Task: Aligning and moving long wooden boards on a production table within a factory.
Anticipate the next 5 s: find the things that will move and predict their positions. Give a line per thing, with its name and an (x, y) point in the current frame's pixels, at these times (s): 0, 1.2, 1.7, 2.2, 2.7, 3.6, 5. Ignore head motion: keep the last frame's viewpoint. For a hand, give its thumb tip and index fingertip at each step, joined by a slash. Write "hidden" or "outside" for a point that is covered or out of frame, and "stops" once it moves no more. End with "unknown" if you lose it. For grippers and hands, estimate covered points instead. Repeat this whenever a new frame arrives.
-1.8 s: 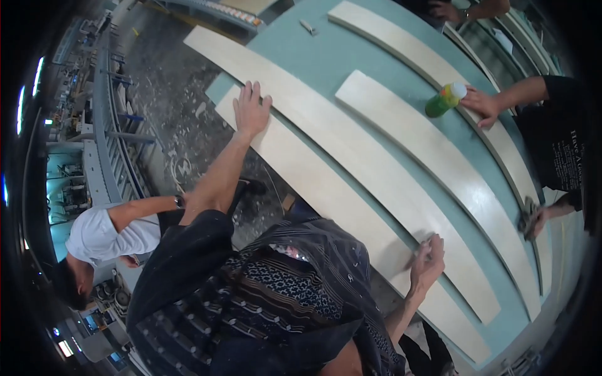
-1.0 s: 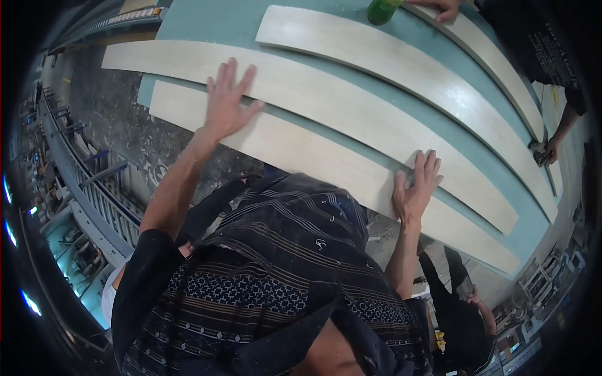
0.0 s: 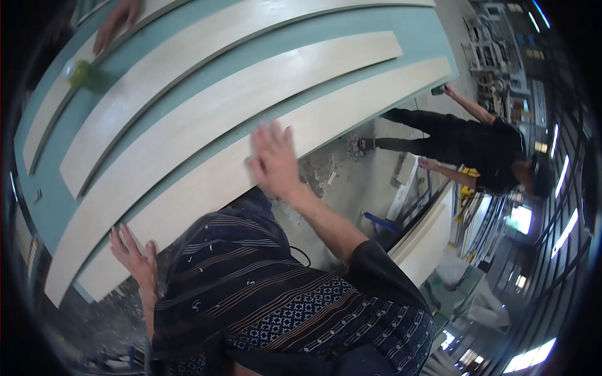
left hand: (147, 241)/(123, 224) (118, 226)/(120, 231) stops
right hand: (251, 161)/(252, 134) (321, 114)/(342, 102) (313, 114)/(331, 101) (345, 122)/(353, 115) (341, 136)/(337, 138) (328, 143)/(325, 145) (307, 156)/(302, 157)

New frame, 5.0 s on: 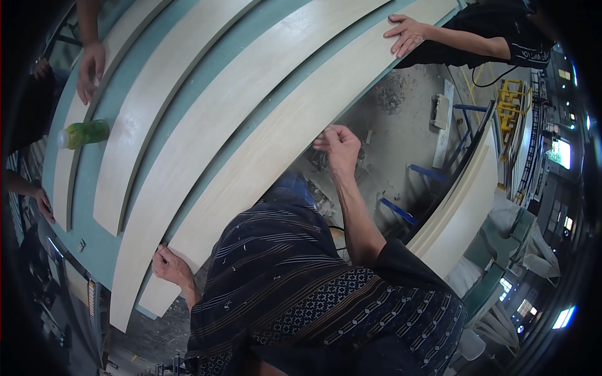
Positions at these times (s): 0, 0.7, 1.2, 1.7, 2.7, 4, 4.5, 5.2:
long pale wooden board: (202, 130) (202, 130) (202, 130) (202, 130) (202, 130) (202, 130) (202, 130) (156, 216)
left hand: (160, 247)/(164, 247) (164, 246)/(167, 249) (164, 246)/(169, 252) (165, 247)/(169, 251) (153, 276)/(143, 285) (130, 310)/(132, 302) (135, 304)/(138, 300) (137, 309)/(110, 290)
right hand: (328, 127)/(324, 129) (326, 129)/(323, 133) (324, 126)/(323, 135) (324, 124)/(322, 136) (345, 74)/(354, 92) (253, 179)/(268, 181) (251, 179)/(266, 184) (239, 201)/(255, 206)

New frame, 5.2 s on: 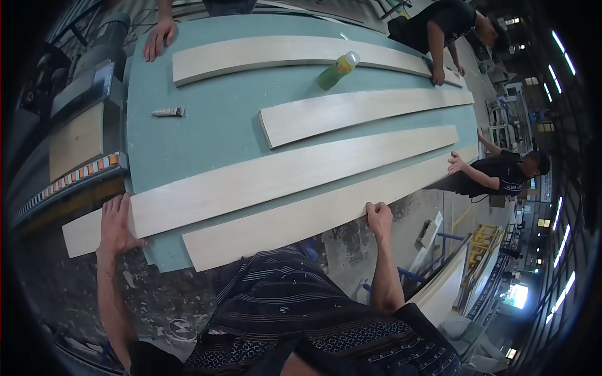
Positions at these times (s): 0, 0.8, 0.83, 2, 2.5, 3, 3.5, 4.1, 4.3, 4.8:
long pale wooden board: (296, 171) (307, 161) (307, 162) (285, 169) (279, 167) (275, 165) (276, 163) (291, 156) (296, 155) (307, 148)
left hand: (140, 246)/(126, 193) (135, 247)/(133, 192) (136, 247)/(133, 192) (127, 244)/(126, 191) (120, 240)/(130, 191) (123, 239)/(126, 189) (123, 238)/(124, 189) (125, 236)/(129, 189) (124, 237)/(128, 189) (120, 235)/(129, 190)
right hand: (369, 202)/(373, 212) (356, 161)/(347, 166) (356, 161)/(347, 166) (302, 172)/(312, 172) (289, 168)/(305, 168) (286, 168)/(304, 166) (289, 165)/(304, 163) (313, 158)/(318, 158) (341, 153)/(343, 154) (353, 148)/(351, 152)

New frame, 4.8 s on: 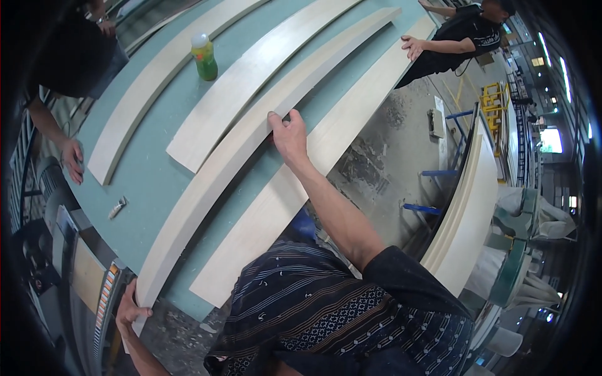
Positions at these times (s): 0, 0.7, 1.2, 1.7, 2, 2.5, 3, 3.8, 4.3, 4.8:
long pale wooden board: (249, 133) (246, 134) (255, 138) (259, 145) (255, 154) (226, 184) stops
small squeeze tube: (117, 208) (117, 208) (117, 208) (117, 208) (117, 208) (117, 208) (117, 208) (117, 208) (124, 212) (136, 217)
left hand: (152, 317)/(141, 278) (153, 316)/(141, 279) (171, 313)/(138, 284) (174, 308)/(139, 284) (178, 306)/(137, 285) (181, 300)/(147, 299) (234, 305)/(244, 305) (284, 298)/(285, 295) (255, 327)/(261, 323) (220, 354)/(227, 354)
right hand: (271, 113)/(276, 116) (279, 106)/(280, 116) (307, 126)/(307, 131) (300, 134)/(298, 133) (268, 111)/(280, 91) (265, 105)/(283, 83) (263, 108)/(280, 85) (145, 229)/(137, 218) (123, 213)/(122, 203) (138, 217)/(138, 213)

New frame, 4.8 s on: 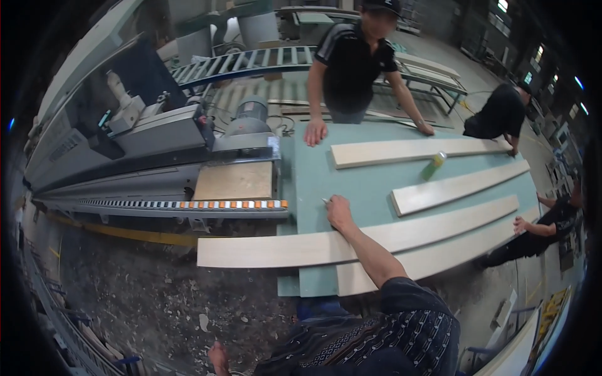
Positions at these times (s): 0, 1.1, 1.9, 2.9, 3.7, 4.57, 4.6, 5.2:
small squeeze tube: (328, 202) (235, 159) (305, 330) hidden hidden hidden hidden hidden
left hand: (222, 341)/(226, 347) (194, 311)/(196, 316) (200, 282)/(201, 286) (211, 291)/(212, 293) (192, 256)/(199, 262) (199, 232)/(197, 240) stops
right hand: (329, 204)/(331, 202) (237, 156)/(236, 148) (303, 333)/(307, 330) (304, 311)/(305, 305) (380, 297)/(380, 297) (403, 262)/(422, 274) stops

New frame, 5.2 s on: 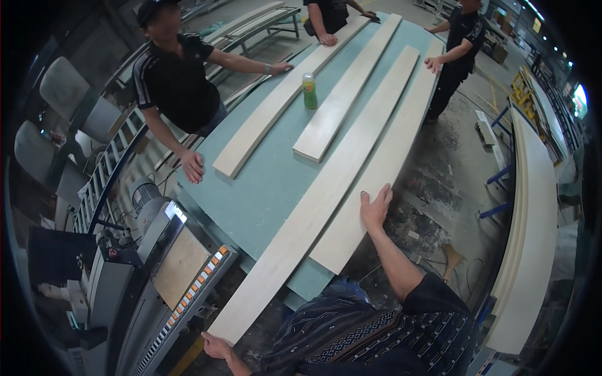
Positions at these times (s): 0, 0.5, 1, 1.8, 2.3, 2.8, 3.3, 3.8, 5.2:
left hand: (202, 332)/(209, 336) (205, 333)/(212, 335) (207, 333)/(216, 336) (203, 331)/(208, 332) (229, 299)/(230, 304) (237, 285)/(238, 289) (235, 286)/(235, 292) stops
right hand: (363, 194)/(390, 184) (368, 193)/(392, 185) (371, 190)/(394, 182) (365, 193)/(390, 185) (367, 192)/(393, 185) (367, 192)/(393, 185) (369, 192)/(392, 185) (376, 196)/(394, 190) (375, 175)/(379, 174)

